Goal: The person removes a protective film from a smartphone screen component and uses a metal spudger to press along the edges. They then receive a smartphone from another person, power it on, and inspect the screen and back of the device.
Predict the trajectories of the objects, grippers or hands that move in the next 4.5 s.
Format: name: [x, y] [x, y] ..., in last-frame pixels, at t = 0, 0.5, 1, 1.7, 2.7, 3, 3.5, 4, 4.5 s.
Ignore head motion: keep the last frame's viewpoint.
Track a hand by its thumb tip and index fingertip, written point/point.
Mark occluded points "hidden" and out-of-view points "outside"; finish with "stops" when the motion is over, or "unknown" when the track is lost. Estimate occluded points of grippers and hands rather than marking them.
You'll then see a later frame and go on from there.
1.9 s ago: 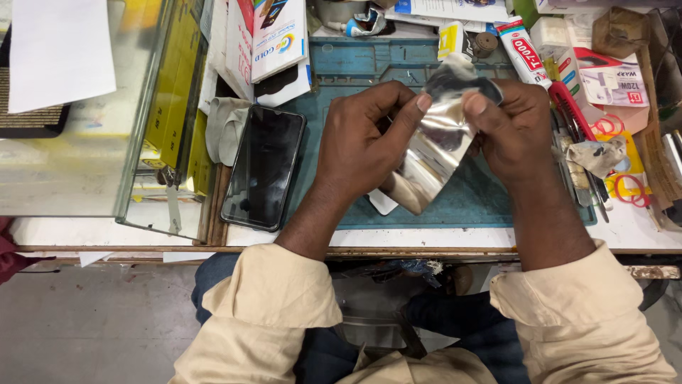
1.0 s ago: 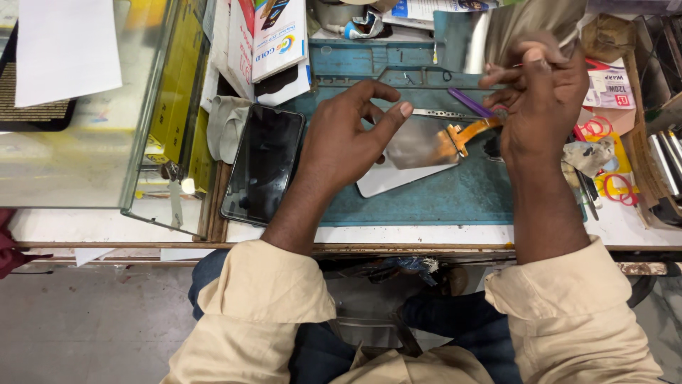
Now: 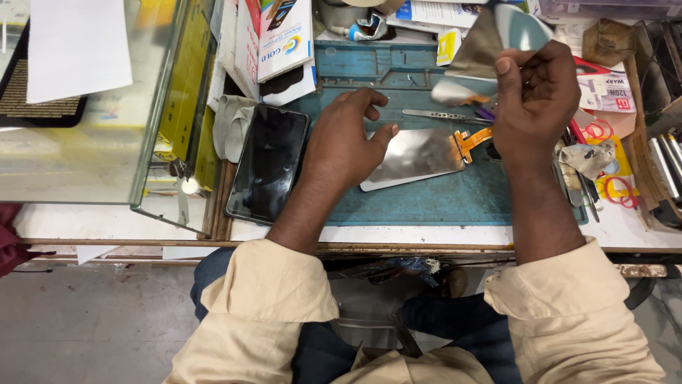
silver reflective film with white back: [494, 51] [469, 50] [460, 51] [453, 43] [482, 29] [489, 29] [410, 108] [437, 78] [437, 78]
left hand: [395, 131]/[380, 104] [397, 149]/[381, 122] [399, 152]/[381, 125] [401, 154]/[382, 128] [400, 156]/[382, 129] [399, 156]/[380, 129] [397, 155]/[378, 129] [403, 126]/[391, 102] [370, 122]/[373, 87]
right hand: [506, 58]/[517, 60] [487, 62]/[504, 43] [497, 68]/[509, 56] [504, 59]/[504, 60] [512, 56]/[517, 48] [512, 56]/[514, 56] [470, 99]/[452, 90] [476, 88]/[468, 52] [429, 165]/[424, 85]

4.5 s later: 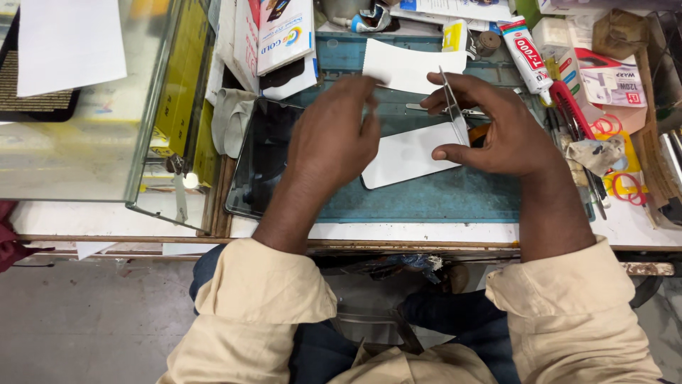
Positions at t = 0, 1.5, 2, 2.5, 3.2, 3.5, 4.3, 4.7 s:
layered phone screen backlight with orange flex cable: [416, 153] [417, 142] [395, 126] [391, 120] [437, 140] [431, 159] stops
left hand: [376, 115]/[380, 79] [438, 89]/[415, 80] [417, 39]/[395, 30] [416, 31]/[395, 19] [413, 65]/[403, 57] [410, 104]/[405, 88] [416, 109]/[397, 79] [406, 77]/[392, 62]
right hand: [436, 160]/[433, 76] [532, 57]/[521, 77] [463, 98]/[468, 102] [413, 158]/[405, 141] [457, 132]/[448, 131] [453, 141]/[442, 135] [511, 95]/[515, 88] [529, 163]/[520, 149]

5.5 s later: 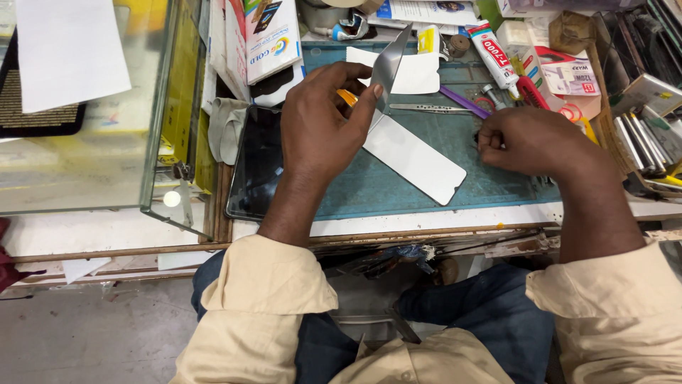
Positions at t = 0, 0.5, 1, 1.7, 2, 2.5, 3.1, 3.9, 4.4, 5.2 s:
layered phone screen backlight with orange flex cable: [409, 155] [410, 156] [420, 160] [420, 164] [420, 165] [424, 166] [444, 182] [443, 187] stops
small thin metal spudger: hidden hidden hidden [482, 201] [482, 205] [469, 200] [485, 221] [480, 224] stops
left hand: [377, 90]/[365, 77] [381, 92]/[371, 79] [392, 128]/[388, 97] [387, 146]/[388, 120] [387, 148]/[388, 125] [389, 149]/[393, 132] [413, 180]/[422, 145] [413, 179]/[421, 153] stops
right hand: [486, 159]/[486, 148] [482, 160]/[492, 157] [490, 175]/[492, 157] [471, 197]/[475, 191] [470, 200]/[471, 194] [471, 196]/[476, 191] [495, 233]/[496, 221] [490, 232]/[490, 220] [490, 238]/[489, 226] [489, 237]/[489, 226]

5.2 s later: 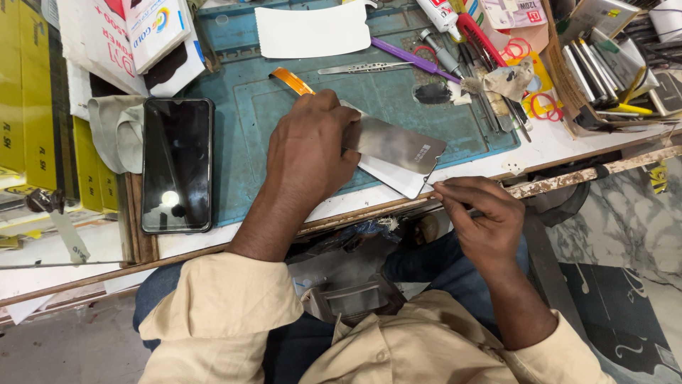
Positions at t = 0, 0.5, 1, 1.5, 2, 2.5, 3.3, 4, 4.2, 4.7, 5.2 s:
layered phone screen backlight with orange flex cable: [384, 151] [384, 152] [384, 152] [382, 148] [375, 147] [373, 151] [364, 147] [358, 142] stops
left hand: [350, 148]/[351, 122] [350, 147]/[351, 122] [348, 144]/[351, 117] [365, 131]/[345, 104] [344, 100]/[330, 85] [357, 105]/[362, 75] [364, 100]/[345, 98] [351, 90]/[335, 80] [348, 87]/[337, 76] [331, 80]/[328, 71] [329, 76]/[325, 70]
right hand: [443, 195]/[440, 184] [439, 193]/[439, 182] [434, 176]/[436, 170] [440, 144]/[444, 140] [432, 100]/[435, 94] [405, 83]/[408, 75] [447, 80]/[439, 66] [421, 159]/[420, 150] [420, 166]/[417, 155] [425, 162]/[425, 155] [426, 161]/[424, 153]

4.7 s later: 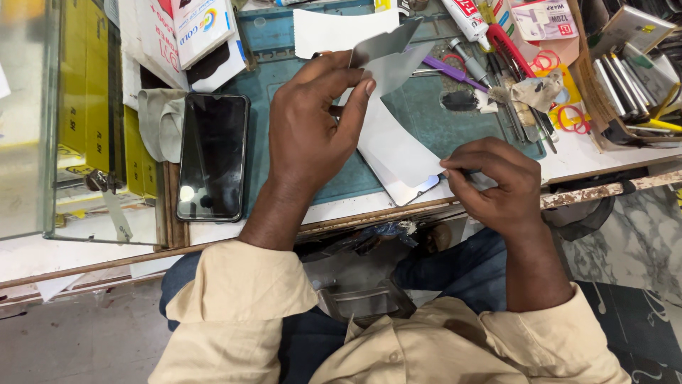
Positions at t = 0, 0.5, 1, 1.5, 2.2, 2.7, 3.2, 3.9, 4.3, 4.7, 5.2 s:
small thin metal spudger: hidden hidden hidden hidden [444, 178] [426, 198] [421, 200] [405, 169] [424, 196] [418, 197] hidden
left hand: [369, 82]/[366, 74] [368, 78]/[363, 72] [374, 79]/[365, 75] [373, 88]/[359, 74] [378, 92]/[366, 83] [381, 93]/[368, 85] [383, 96]/[369, 90] [382, 100]/[370, 94] [381, 102]/[370, 94] [383, 100]/[371, 92] [380, 91]/[365, 82]
right hand: [450, 167]/[450, 160] [451, 166]/[451, 158] [437, 78]/[445, 74] [472, 84]/[463, 69] [475, 182]/[485, 173] [438, 205]/[436, 200] [431, 210]/[432, 206] [416, 177]/[417, 168] [438, 204]/[437, 195] [427, 206]/[429, 199] [430, 166]/[428, 169]

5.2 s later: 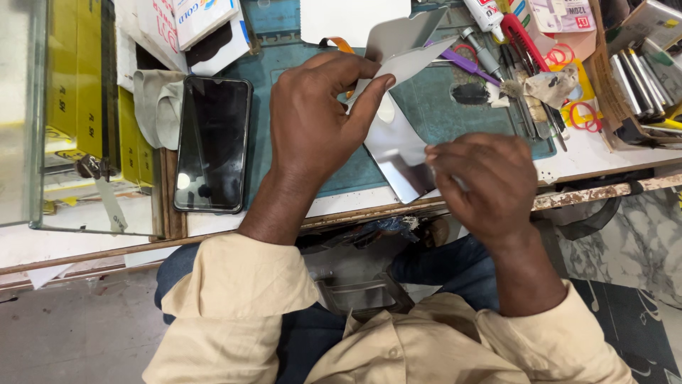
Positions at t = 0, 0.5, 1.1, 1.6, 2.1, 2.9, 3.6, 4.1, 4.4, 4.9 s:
small thin metal spudger: hidden hidden hidden hidden hidden [463, 85] [464, 74] [460, 77] [452, 131] [441, 203]
left hand: [389, 79]/[374, 69] [387, 76]/[372, 67] [384, 74]/[371, 65] [388, 72]/[373, 64] [381, 64]/[369, 66] [386, 69]/[366, 66] [413, 103]/[393, 81] [398, 96]/[384, 84] [398, 90]/[386, 75] [399, 92]/[386, 78]
right hand: [437, 159]/[435, 163] [453, 107]/[450, 109] [432, 156]/[436, 165] [431, 185]/[431, 184] [464, 126]/[463, 130] [479, 98]/[487, 95] [479, 83]/[487, 77] [480, 86]/[485, 80] [460, 169]/[462, 163] [443, 215]/[442, 209]

